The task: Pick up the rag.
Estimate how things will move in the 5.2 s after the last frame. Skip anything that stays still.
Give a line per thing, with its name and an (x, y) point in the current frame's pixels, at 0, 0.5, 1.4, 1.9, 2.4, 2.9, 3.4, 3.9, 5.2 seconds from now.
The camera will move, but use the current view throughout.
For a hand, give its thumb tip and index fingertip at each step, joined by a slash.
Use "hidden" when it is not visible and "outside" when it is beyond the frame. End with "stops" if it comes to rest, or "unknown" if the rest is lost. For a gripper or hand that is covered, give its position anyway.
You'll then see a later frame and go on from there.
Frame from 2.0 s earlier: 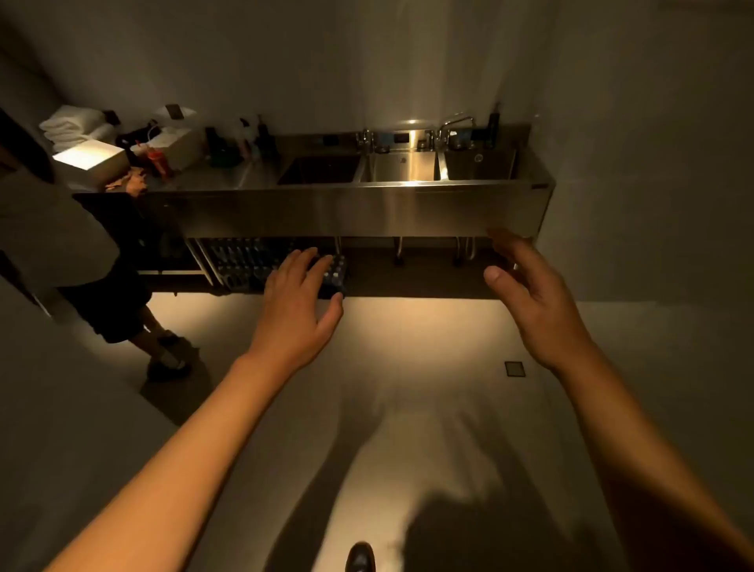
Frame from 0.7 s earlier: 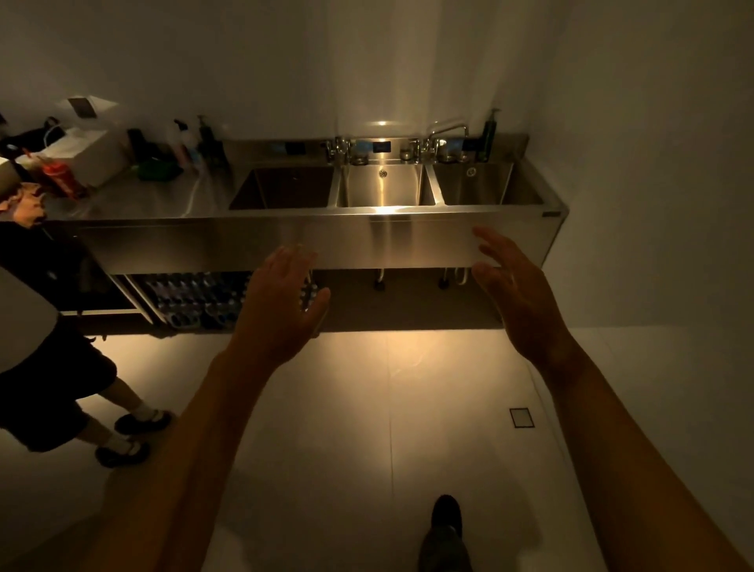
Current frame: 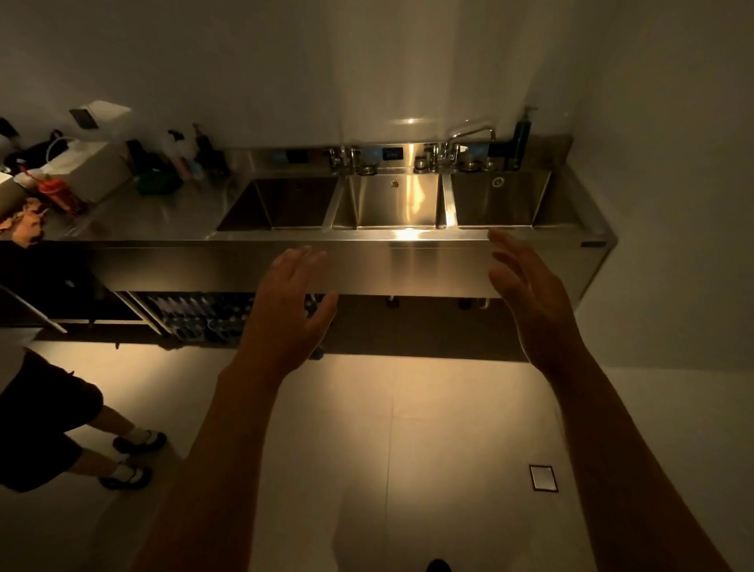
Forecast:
left hand: (335, 293)/(320, 253) (361, 247)/(349, 218) (339, 166)/(335, 151) (368, 156)/(365, 141) (411, 138)/(405, 124) (405, 137)/(397, 128) (348, 140)/(338, 130) (282, 148)/(276, 141) (256, 130)/(247, 128)
right hand: (491, 267)/(491, 230) (485, 221)/(483, 195) (407, 134)/(414, 121) (425, 125)/(432, 110) (470, 104)/(472, 96) (469, 109)/(470, 100) (398, 115)/(395, 99) (327, 116)/(327, 106) (300, 109)/(297, 101)

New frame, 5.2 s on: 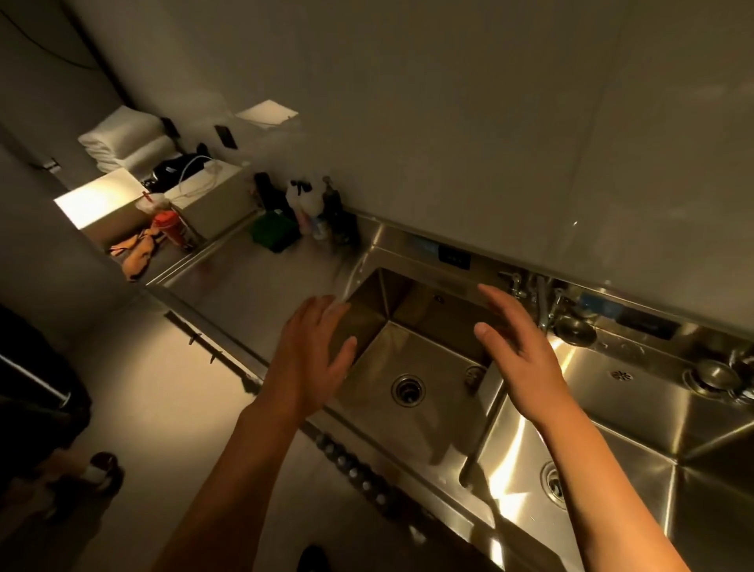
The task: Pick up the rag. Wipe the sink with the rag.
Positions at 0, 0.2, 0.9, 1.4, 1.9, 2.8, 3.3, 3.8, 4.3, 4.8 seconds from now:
green rag: (273, 231) (273, 231) (273, 231) (273, 231) (273, 231) (273, 231) (276, 230) (271, 233) (256, 260) (281, 273)
left hand: (354, 336)/(347, 303) (308, 321)/(308, 293) (260, 298)/(272, 274) (228, 267)/(235, 249) (209, 229)/(214, 216) (265, 245)/(266, 223) (278, 241)/(278, 228) (254, 238)/(263, 232) (237, 241)/(251, 240) (251, 244)/(266, 243)
right hand: (477, 326)/(478, 287) (415, 313)/(420, 278) (331, 306)/(355, 279) (291, 265)/(306, 241) (247, 225)/(269, 213) (263, 237)/(278, 226) (265, 232)/(280, 224) (258, 235)/(272, 223) (240, 264)/(260, 231) (285, 284)/(295, 262)

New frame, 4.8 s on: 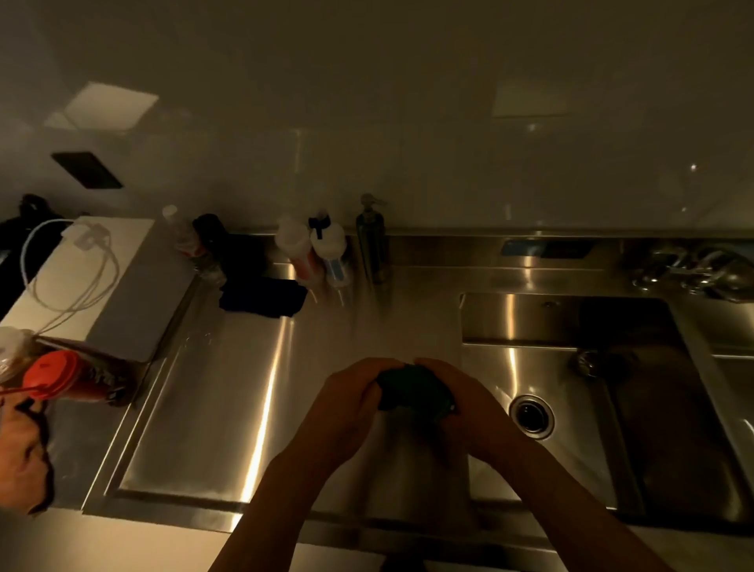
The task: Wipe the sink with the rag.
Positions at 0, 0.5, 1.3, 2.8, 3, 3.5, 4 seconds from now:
green rag: (415, 390) (571, 426) outside outside outside outside outside
left hand: (372, 378)/(392, 361) (523, 424)/(534, 400) outside outside outside outside outside
right hand: (428, 403)/(424, 359) (596, 438)/(578, 391) outside outside outside outside outside

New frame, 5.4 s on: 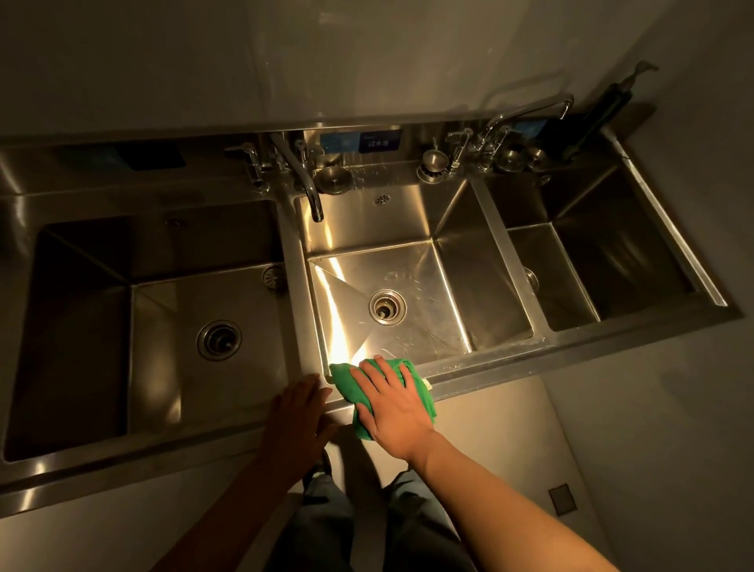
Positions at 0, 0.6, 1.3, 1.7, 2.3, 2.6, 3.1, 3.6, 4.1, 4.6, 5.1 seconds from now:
green rag: (382, 394) (488, 362) (530, 353) (519, 358) (464, 374) (478, 371) (534, 354) (536, 318) (538, 314) (518, 286) (493, 235)
left hand: (336, 424)/(328, 390) (404, 403)/(389, 387) (452, 398)/(427, 373) (439, 398)/(428, 372) (439, 398)/(423, 374) (435, 407)/(421, 374) (476, 398)/(450, 368) (494, 389)/(473, 356) (509, 387)/(478, 360) (510, 368)/(488, 334) (519, 337)/(523, 305)
right hand: (359, 405)/(356, 369) (465, 369)/(454, 347) (510, 358)/(497, 336) (495, 357)/(492, 338) (438, 377)/(436, 350) (459, 375)/(452, 348) (517, 359)/(508, 338) (539, 316)/(534, 303) (519, 330)/(533, 293) (513, 303)/(518, 269) (493, 247)/(496, 218)

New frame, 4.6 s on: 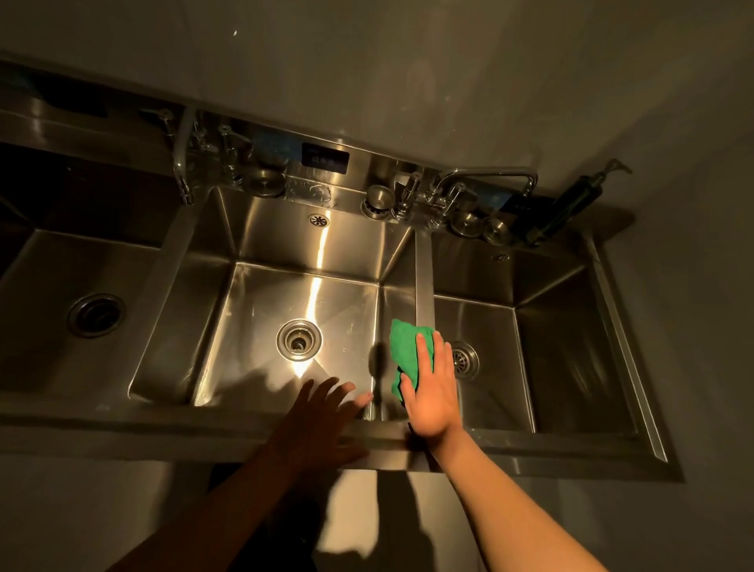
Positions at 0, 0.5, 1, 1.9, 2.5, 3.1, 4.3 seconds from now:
green rag: (416, 357) (413, 292) (413, 248) (411, 286) (419, 357) (385, 353) (214, 314)
left hand: (364, 453)/(363, 403) (395, 419)/(416, 382) (387, 407)/(419, 375) (381, 418)/(386, 396) (356, 420)/(366, 402) (234, 379)/(250, 348) (162, 275)/(162, 249)
right hand: (404, 375)/(423, 337) (409, 305)/(422, 275) (409, 260)/(421, 232) (408, 300)/(422, 270) (405, 372)/(422, 331) (381, 365)/(389, 336) (218, 308)/(227, 296)

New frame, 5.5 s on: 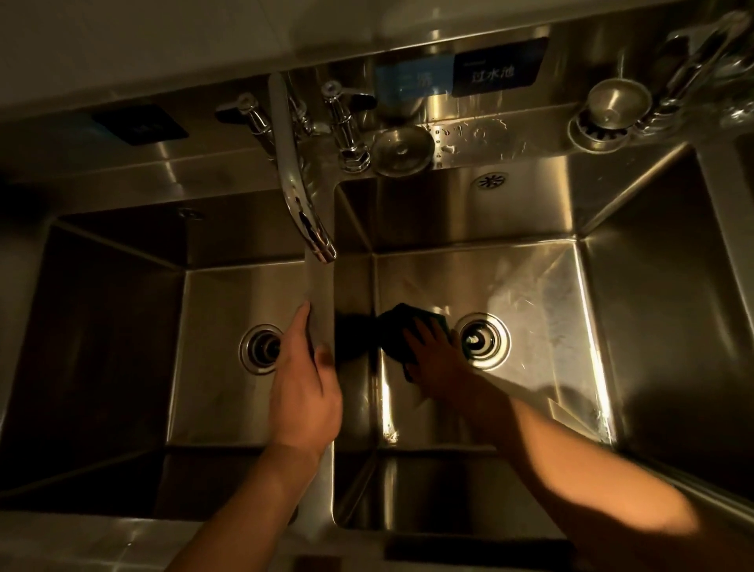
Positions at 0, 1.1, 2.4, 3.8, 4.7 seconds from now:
green rag: (413, 337) (423, 400) (419, 337) (493, 292) (459, 383)
left hand: (326, 343)/(305, 301) (320, 340)/(302, 303) (321, 343)/(301, 304) (393, 376)/(374, 306) (389, 385)/(377, 371)
right hand: (407, 367)/(405, 327) (426, 441)/(397, 417) (415, 366)/(386, 335) (491, 311)/(485, 279) (464, 416)/(435, 397)

